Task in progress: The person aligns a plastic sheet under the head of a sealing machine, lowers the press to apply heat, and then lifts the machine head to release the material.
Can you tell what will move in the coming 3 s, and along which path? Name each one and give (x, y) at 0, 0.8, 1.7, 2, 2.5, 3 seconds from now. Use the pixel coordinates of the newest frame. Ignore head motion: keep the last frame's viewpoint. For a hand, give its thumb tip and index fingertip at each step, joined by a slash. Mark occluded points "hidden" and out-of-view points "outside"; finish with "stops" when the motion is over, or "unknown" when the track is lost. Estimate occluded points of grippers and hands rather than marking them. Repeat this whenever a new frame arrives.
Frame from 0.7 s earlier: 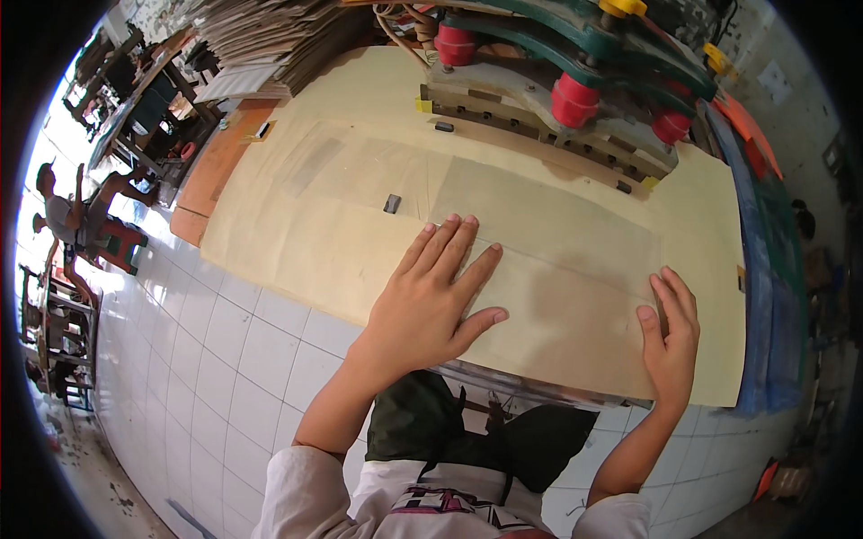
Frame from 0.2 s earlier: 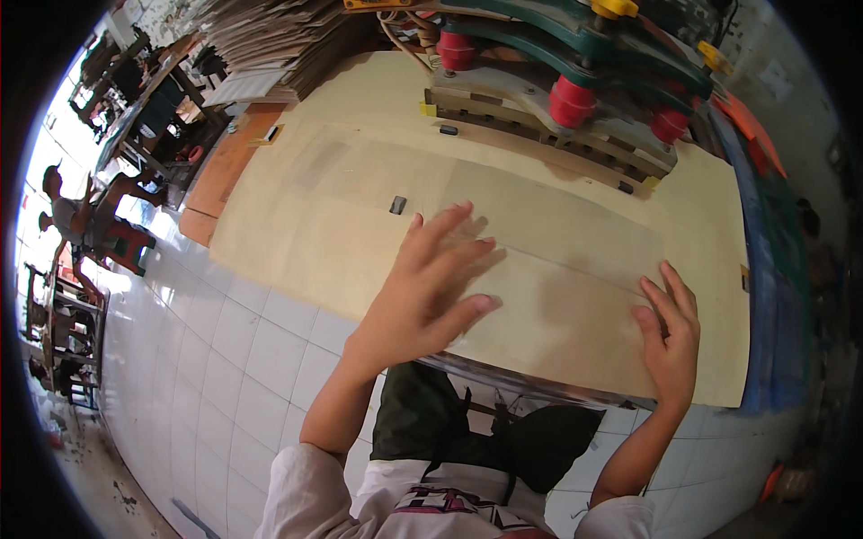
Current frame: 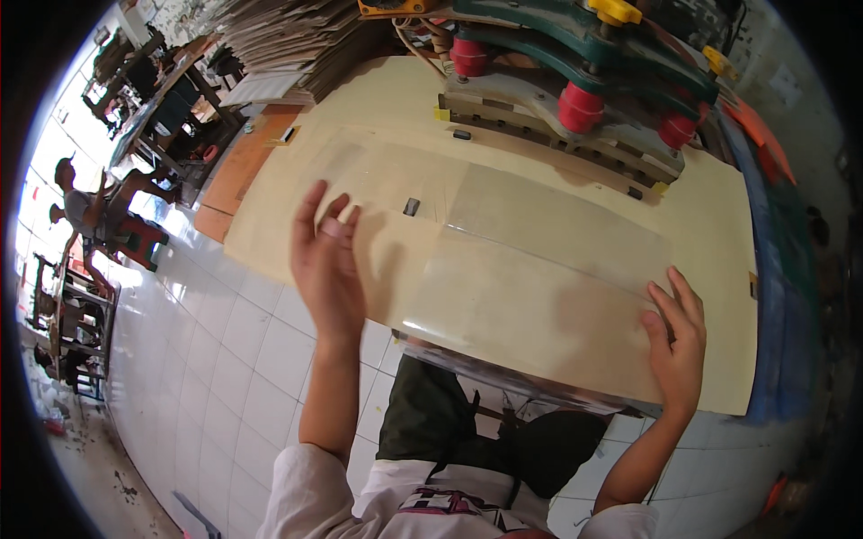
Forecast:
clear plastic sheet: (510, 256) (553, 266) (565, 269) (566, 270) (561, 269) (557, 268)
left hand: (338, 224)/(327, 182) (503, 310)/(528, 253) (530, 318)/(523, 249) (544, 325)/(546, 257) (550, 323)/(561, 269) (543, 305)/(554, 256)

